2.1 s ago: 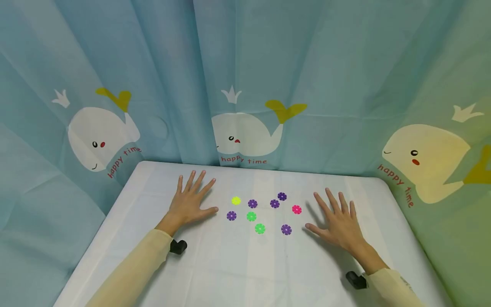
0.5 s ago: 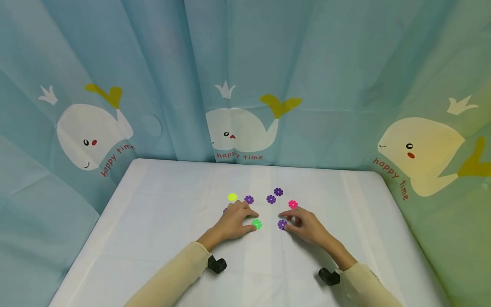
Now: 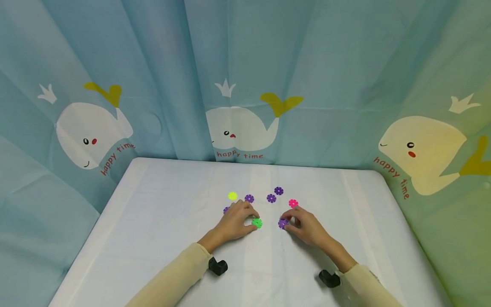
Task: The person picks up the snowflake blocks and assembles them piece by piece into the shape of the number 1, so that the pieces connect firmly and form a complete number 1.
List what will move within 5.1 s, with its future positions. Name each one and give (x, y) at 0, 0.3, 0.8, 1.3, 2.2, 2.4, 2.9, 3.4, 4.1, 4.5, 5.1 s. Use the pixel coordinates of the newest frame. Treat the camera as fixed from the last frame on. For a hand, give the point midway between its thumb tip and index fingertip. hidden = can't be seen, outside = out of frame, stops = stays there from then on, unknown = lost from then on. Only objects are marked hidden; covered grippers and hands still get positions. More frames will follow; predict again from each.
green snowflake block: (257, 223) (258, 223) (258, 223) (255, 210) (254, 209) (253, 210) (253, 212) (253, 214) (252, 213) (251, 215) (240, 208)
purple snowflake block: (283, 223) (283, 224) (284, 225) (282, 215) (264, 210) (262, 211) (261, 214) (261, 215) (260, 214) (259, 216) (249, 208)
left hand: (268, 223) (268, 224) (267, 222) (264, 209) (263, 209) (263, 210) (262, 212) (262, 214) (262, 213) (261, 214) (251, 209)
right hand: (293, 224) (293, 225) (294, 227) (294, 217) (276, 211) (274, 211) (272, 215) (270, 216) (271, 214) (269, 215) (295, 209)

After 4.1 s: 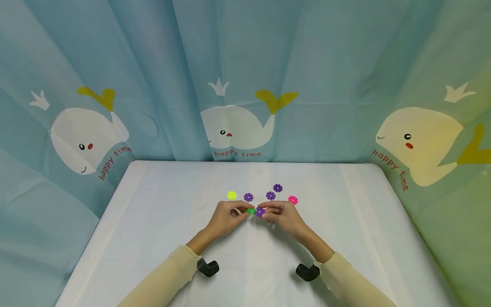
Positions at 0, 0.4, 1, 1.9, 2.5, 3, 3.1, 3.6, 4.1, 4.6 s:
green snowflake block: (251, 211) (250, 213) (239, 207) (237, 209) (237, 207) (238, 207) (238, 207) (238, 205) (243, 202) (244, 203)
purple snowflake block: (259, 212) (258, 214) (248, 207) (244, 210) (246, 209) (246, 208) (246, 207) (246, 204) (252, 203) (253, 203)
pink snowflake block: (293, 200) (293, 200) (293, 200) (293, 201) (293, 202) (293, 202) (292, 202) (289, 203) (278, 201) (266, 202)
left hand: (261, 211) (260, 213) (250, 207) (246, 209) (246, 208) (247, 206) (247, 207) (248, 204) (254, 203) (255, 203)
right hand: (270, 212) (269, 213) (294, 205) (303, 200) (302, 203) (304, 203) (303, 202) (299, 203) (289, 202) (276, 204)

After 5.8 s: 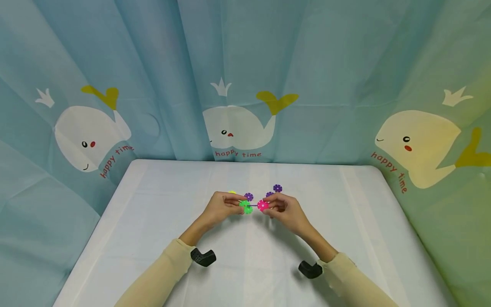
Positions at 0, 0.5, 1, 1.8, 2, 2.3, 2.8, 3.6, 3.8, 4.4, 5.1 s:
green snowflake block: (245, 205) (246, 206) (246, 207) (247, 208) (247, 208) (247, 207) (247, 206) (242, 209) (240, 209) (220, 208) (208, 207)
purple snowflake block: (253, 206) (254, 207) (255, 208) (255, 209) (255, 209) (254, 207) (254, 207) (250, 209) (248, 209) (226, 208) (215, 206)
pink snowflake block: (262, 206) (262, 207) (262, 209) (263, 209) (262, 209) (262, 208) (262, 206) (258, 209) (255, 210) (233, 206) (222, 205)
left hand: (255, 205) (256, 207) (257, 208) (258, 208) (258, 208) (257, 207) (258, 206) (266, 210) (264, 211) (243, 207) (231, 207)
right hand: (273, 208) (272, 209) (273, 210) (272, 209) (272, 209) (273, 209) (274, 208) (269, 210) (269, 210) (277, 208) (257, 210)

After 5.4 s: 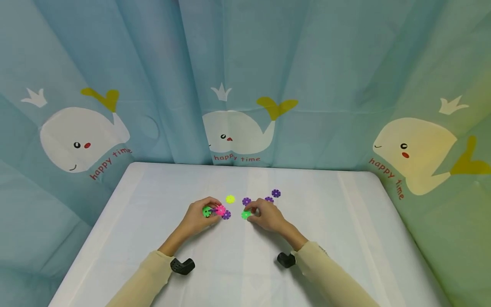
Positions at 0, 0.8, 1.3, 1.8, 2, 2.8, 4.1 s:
green snowflake block: (207, 211) (209, 212) (214, 211) (221, 208) (224, 205) (234, 203) (235, 206)
purple snowflake block: (214, 211) (216, 211) (220, 211) (228, 208) (232, 205) (241, 203) (241, 204)
pink snowflake block: (220, 210) (222, 210) (227, 210) (235, 208) (239, 206) (248, 203) (250, 205)
green snowflake block: (246, 215) (246, 216) (247, 217) (258, 207) stops
left hand: (230, 212) (232, 212) (236, 212) (244, 209) (249, 207) (258, 205) (261, 208)
right hand: (256, 216) (256, 217) (257, 217) (268, 209) (272, 207) (269, 205) (266, 207)

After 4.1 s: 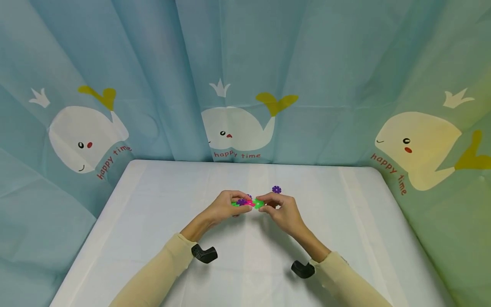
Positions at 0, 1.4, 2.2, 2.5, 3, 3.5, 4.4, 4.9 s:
green snowflake block: (235, 204) (235, 205) (223, 206) (209, 205) (201, 207) (206, 207) hidden hidden
purple snowflake block: (242, 202) (239, 208) (227, 209) (212, 208) (204, 209) (209, 210) (222, 209) (226, 209)
pink snowflake block: (250, 203) (245, 205) (232, 205) (218, 204) (210, 205) (215, 205) (227, 206) (232, 207)
green snowflake block: (259, 204) (255, 206) (242, 207) (226, 204) (218, 205) (223, 206) (236, 207) (241, 207)
left hand: (261, 205) (262, 208) (250, 209) (235, 206) (227, 206) (232, 208) (245, 209) (250, 209)
right hand: (266, 205) (268, 207) (270, 208) (281, 204) (291, 195) (286, 189) (287, 191) (289, 192)

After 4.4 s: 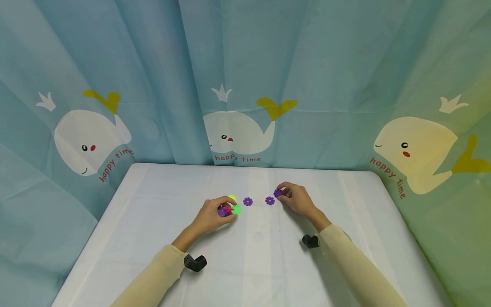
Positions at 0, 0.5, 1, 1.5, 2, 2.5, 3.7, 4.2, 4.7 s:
purple snowflake block: (222, 211) (227, 211) (230, 208) (232, 207) (234, 207) (235, 207) (235, 208) stops
pink snowflake block: (228, 208) (233, 209) (237, 207) (239, 206) (241, 206) (243, 207) (241, 206) (241, 208) (240, 210)
green snowflake block: (236, 210) (241, 209) (245, 207) stops
dark purple snowflake block: (278, 194) (280, 195) (280, 195) (272, 201) (263, 206) (260, 207) (258, 205) stops
left hand: (245, 211) (250, 211) (254, 209) (257, 210) (259, 209) stops
right hand: (287, 194) (289, 195) (290, 195) (282, 204) (274, 207) (271, 208) stops

